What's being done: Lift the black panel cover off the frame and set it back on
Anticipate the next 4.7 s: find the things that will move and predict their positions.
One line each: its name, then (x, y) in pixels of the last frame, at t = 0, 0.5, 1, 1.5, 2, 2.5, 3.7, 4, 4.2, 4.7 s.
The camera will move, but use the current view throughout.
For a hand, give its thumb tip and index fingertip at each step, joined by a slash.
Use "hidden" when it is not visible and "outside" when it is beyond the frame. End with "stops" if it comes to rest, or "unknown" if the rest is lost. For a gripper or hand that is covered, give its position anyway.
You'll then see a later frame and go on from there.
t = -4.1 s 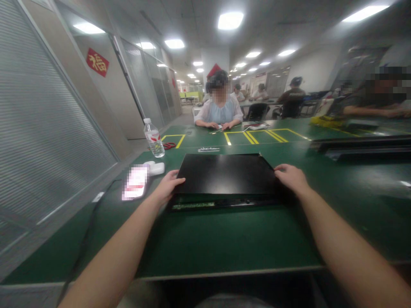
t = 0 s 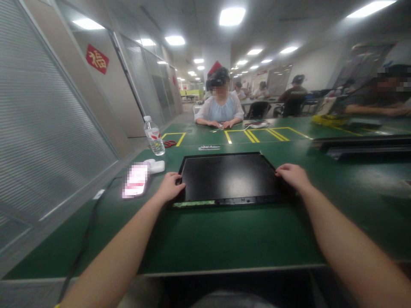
left hand: (184, 184)/(183, 180) (178, 183)/(179, 177) (178, 182)/(174, 188) (178, 182)/(175, 187) (184, 192)/(181, 180) (180, 200)/(186, 187) (179, 182)/(176, 182) (176, 183)/(177, 184) (176, 181)/(176, 181) (180, 177)/(177, 172)
right hand: (279, 172)/(276, 174) (280, 172)/(276, 173) (285, 171)/(282, 171) (283, 180)/(274, 173) (282, 182)/(273, 174) (282, 182)/(273, 175) stops

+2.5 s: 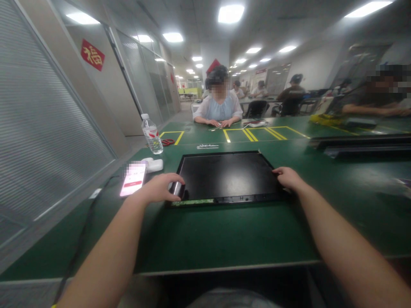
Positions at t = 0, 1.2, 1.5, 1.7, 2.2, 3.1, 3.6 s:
left hand: (178, 199)/(184, 186) (177, 181)/(174, 181) (174, 181)/(175, 183) (174, 180)/(174, 180) (178, 176)/(175, 171) (183, 175)/(184, 168) (181, 175)/(181, 171)

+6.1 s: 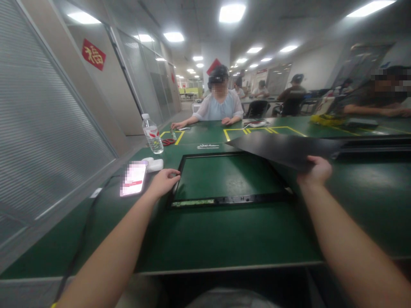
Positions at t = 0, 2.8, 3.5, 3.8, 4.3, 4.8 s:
black panel cover: hidden (297, 153) (235, 158) (223, 162) (221, 163) (223, 165)
left hand: (180, 177)/(180, 175) (181, 181)/(181, 178) (174, 166)/(177, 162) (169, 167)/(167, 161) (174, 168)/(175, 161) (180, 171)/(179, 164)

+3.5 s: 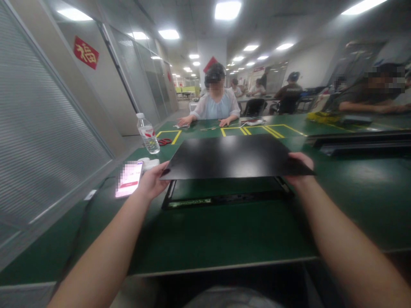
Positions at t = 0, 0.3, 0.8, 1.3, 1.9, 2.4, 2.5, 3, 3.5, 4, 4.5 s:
black panel cover: (231, 156) (220, 160) (217, 161) (219, 163) (220, 164) (222, 167) stops
left hand: (169, 165)/(172, 161) (165, 166)/(163, 160) (170, 167)/(171, 160) (175, 170)/(175, 163) (177, 172)/(175, 166) (179, 176)/(177, 170) (179, 177)/(178, 171) (180, 177)/(179, 171) (180, 176)/(180, 171) (182, 173)/(181, 166) (181, 175)/(179, 167)
right hand: (285, 153)/(281, 148) (271, 164)/(264, 162) (275, 163)/(272, 161) (280, 160)/(276, 160) (278, 160)/(275, 161) (275, 162)/(273, 162) (275, 162)/(273, 163) (274, 162)/(272, 165) stops

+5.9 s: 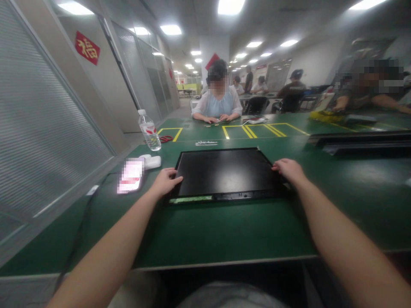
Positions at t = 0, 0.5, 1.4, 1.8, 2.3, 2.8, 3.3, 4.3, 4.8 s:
left hand: (185, 179)/(180, 177) (185, 179)/(180, 177) (184, 180)/(182, 174) (178, 179)/(177, 173) (176, 178)/(170, 184) (172, 175)/(169, 179) (174, 168)/(166, 170) (180, 168)/(175, 163) (179, 170)/(177, 165)
right hand: (276, 164)/(273, 168) (275, 166)/(273, 167) (275, 167)/(272, 169) (275, 166)/(272, 168) (275, 171)/(275, 170) (277, 174)/(274, 170) stops

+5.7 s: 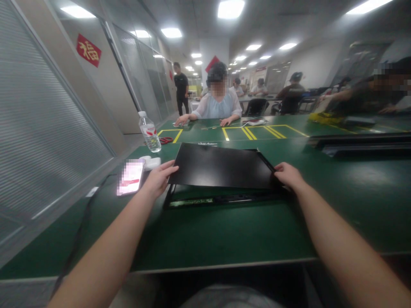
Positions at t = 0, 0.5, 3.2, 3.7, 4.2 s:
black panel cover: (222, 166) (221, 160) (299, 156) stops
left hand: (179, 169)/(178, 161) (178, 167)/(177, 156) (173, 184)/(178, 178) stops
right hand: (275, 175)/(274, 170) (272, 165)/(272, 168) (308, 167)/(317, 166) unknown

